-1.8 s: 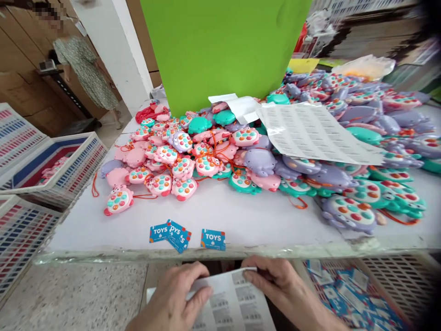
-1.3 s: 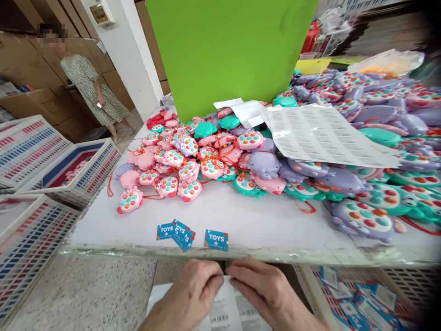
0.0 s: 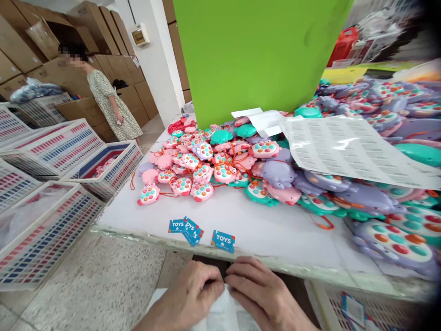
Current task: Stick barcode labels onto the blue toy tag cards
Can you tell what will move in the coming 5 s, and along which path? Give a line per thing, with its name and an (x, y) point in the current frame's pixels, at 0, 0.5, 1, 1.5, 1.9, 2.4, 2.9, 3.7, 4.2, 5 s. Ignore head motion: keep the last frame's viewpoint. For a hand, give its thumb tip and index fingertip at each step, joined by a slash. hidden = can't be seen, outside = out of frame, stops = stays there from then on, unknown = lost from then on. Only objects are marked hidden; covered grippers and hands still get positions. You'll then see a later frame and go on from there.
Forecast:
white barcode label sheet: (222, 314) (221, 317) (222, 311) (226, 307) (224, 304) (226, 299) (223, 294) (236, 300) (223, 283) (221, 282)
left hand: (222, 285)/(217, 302) (219, 288)/(218, 310) (213, 283)/(213, 299) (216, 280)/(215, 297) (222, 279)/(221, 295) (219, 274)/(216, 289) (218, 267)/(213, 284) (221, 282)/(228, 283) (212, 267)/(220, 275) (211, 267)/(221, 273)
right hand: (235, 288)/(224, 285) (236, 292)/(225, 286) (246, 292)/(233, 285) (248, 295)/(235, 284) (241, 290)/(231, 285) (249, 288)/(240, 280) (246, 280)/(237, 275) (241, 233)/(238, 233) (233, 234)/(231, 240) (232, 233)/(230, 238)

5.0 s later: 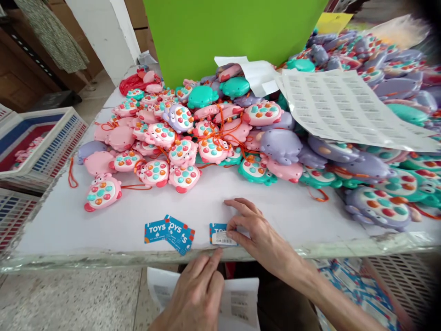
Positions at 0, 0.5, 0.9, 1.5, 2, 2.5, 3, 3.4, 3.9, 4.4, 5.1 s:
white barcode label sheet: (227, 302) (227, 301) (227, 301) (229, 298) (228, 296) (229, 296) (226, 314) (198, 315) (196, 317) (168, 330) (192, 292)
blue TOYS tag card: (155, 231) (155, 231) (155, 231) (155, 231) (155, 231) (155, 231) (155, 231) (155, 231) (155, 231) (155, 231) (188, 236)
blue TOYS tag card: (176, 228) (176, 228) (176, 228) (176, 228) (176, 228) (176, 228) (176, 228) (176, 228) (176, 228) (176, 228) (220, 232)
left hand: (211, 285)/(224, 286) (213, 283)/(224, 282) (213, 284)/(224, 281) (206, 285)/(221, 282) (207, 287)/(222, 278) (209, 281)/(222, 283) (205, 296)/(214, 305) (179, 301)/(188, 304) (180, 300)/(189, 298) (153, 302)/(163, 297) (179, 270)/(188, 267)
right hand: (229, 228)/(228, 236) (230, 228)/(229, 236) (230, 228)/(228, 236) (230, 228)/(228, 235) (229, 226)/(227, 221) (228, 219)/(228, 197) (233, 241)/(225, 217) (238, 258)/(225, 243) (237, 236)/(235, 237) unknown

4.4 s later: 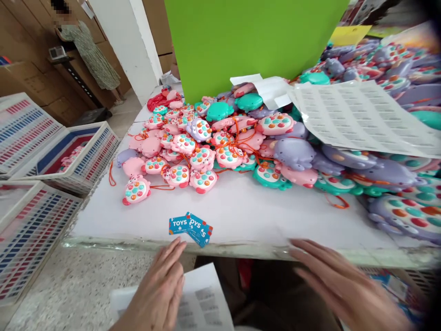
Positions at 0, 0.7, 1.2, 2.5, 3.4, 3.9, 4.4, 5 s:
white barcode label sheet: (193, 302) (211, 278) (248, 296) (248, 285) (231, 289) (203, 286) (246, 296) (261, 296)
blue TOYS tag card: (179, 224) (207, 231) (208, 230) (208, 229) (205, 228) (203, 230) stops
blue TOYS tag card: (195, 224) (237, 231) (238, 228) (232, 227) (225, 229) (202, 232) (230, 230) (229, 229)
blue TOYS tag card: (202, 234) hidden hidden hidden (259, 235) (229, 230) (259, 235) (258, 236)
blue TOYS tag card: hidden hidden hidden (298, 220) (293, 223) (293, 223) (293, 223) (295, 232)
left hand: (181, 277)/(188, 277) (200, 258)/(207, 257) (233, 276)/(238, 281) (234, 269)/(239, 270) (215, 269)/(223, 273) (190, 264)/(203, 259) (228, 279)/(236, 284) (248, 281)/(257, 275)

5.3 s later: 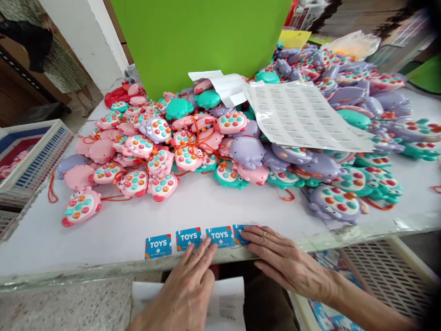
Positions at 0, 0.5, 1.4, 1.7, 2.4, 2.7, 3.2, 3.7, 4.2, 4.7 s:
white barcode label sheet: (217, 307) (193, 304) (191, 306) (194, 313) (183, 319) (202, 311) (220, 321) outside outside outside
blue TOYS tag card: (245, 234) (245, 235) (246, 231) (252, 227) (248, 232) stops
left hand: (200, 291)/(212, 288) (179, 286)/(187, 288) (175, 285)/(195, 273) (175, 296)/(194, 293) (171, 310)/(179, 316) (159, 306)/(162, 291) (177, 318)/(171, 310) outside outside outside
right hand: (258, 264)/(245, 250) (249, 265)/(232, 246) (259, 263)/(242, 241) (230, 254)/(214, 236) (205, 279)/(196, 260) (242, 268)/(245, 285) (277, 288)/(268, 261) outside/(278, 304) outside outside

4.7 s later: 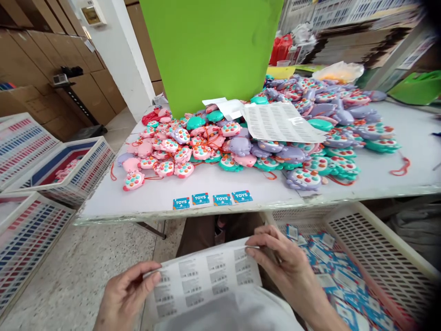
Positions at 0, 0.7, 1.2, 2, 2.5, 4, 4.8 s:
white barcode label sheet: (203, 278) (220, 260) (218, 249) (215, 243) (210, 242) (216, 238) (237, 225)
small white barcode sticker: hidden hidden hidden hidden hidden (207, 225) (247, 193)
left hand: (158, 270)/(158, 270) (219, 241)/(226, 252) (219, 232)/(222, 241) (206, 236)/(205, 241) (198, 228)/(202, 236) (200, 217)/(202, 232) (220, 218)/(227, 222)
right hand: (248, 247)/(246, 252) (235, 240)/(234, 245) (238, 229)/(237, 239) (226, 233)/(223, 230) (206, 224)/(206, 233) (216, 223)/(209, 221) (251, 187)/(250, 193)

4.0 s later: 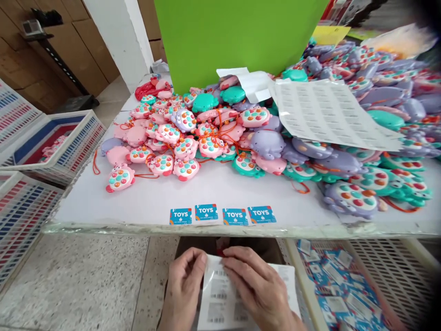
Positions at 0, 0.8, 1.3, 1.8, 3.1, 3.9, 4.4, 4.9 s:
white barcode label sheet: (231, 296) (262, 274) (239, 267) (221, 262) (192, 258) (192, 257) (194, 257) (194, 252)
small white barcode sticker: (218, 269) (275, 219) (269, 210) (200, 211) (181, 219) stops
left hand: (207, 254)/(208, 271) (236, 258)/(245, 264) unknown
right hand: (231, 267)/(220, 262) (283, 212)/(279, 218) (273, 202)/(270, 209) (205, 203)/(204, 211) (185, 212)/(184, 219) stops

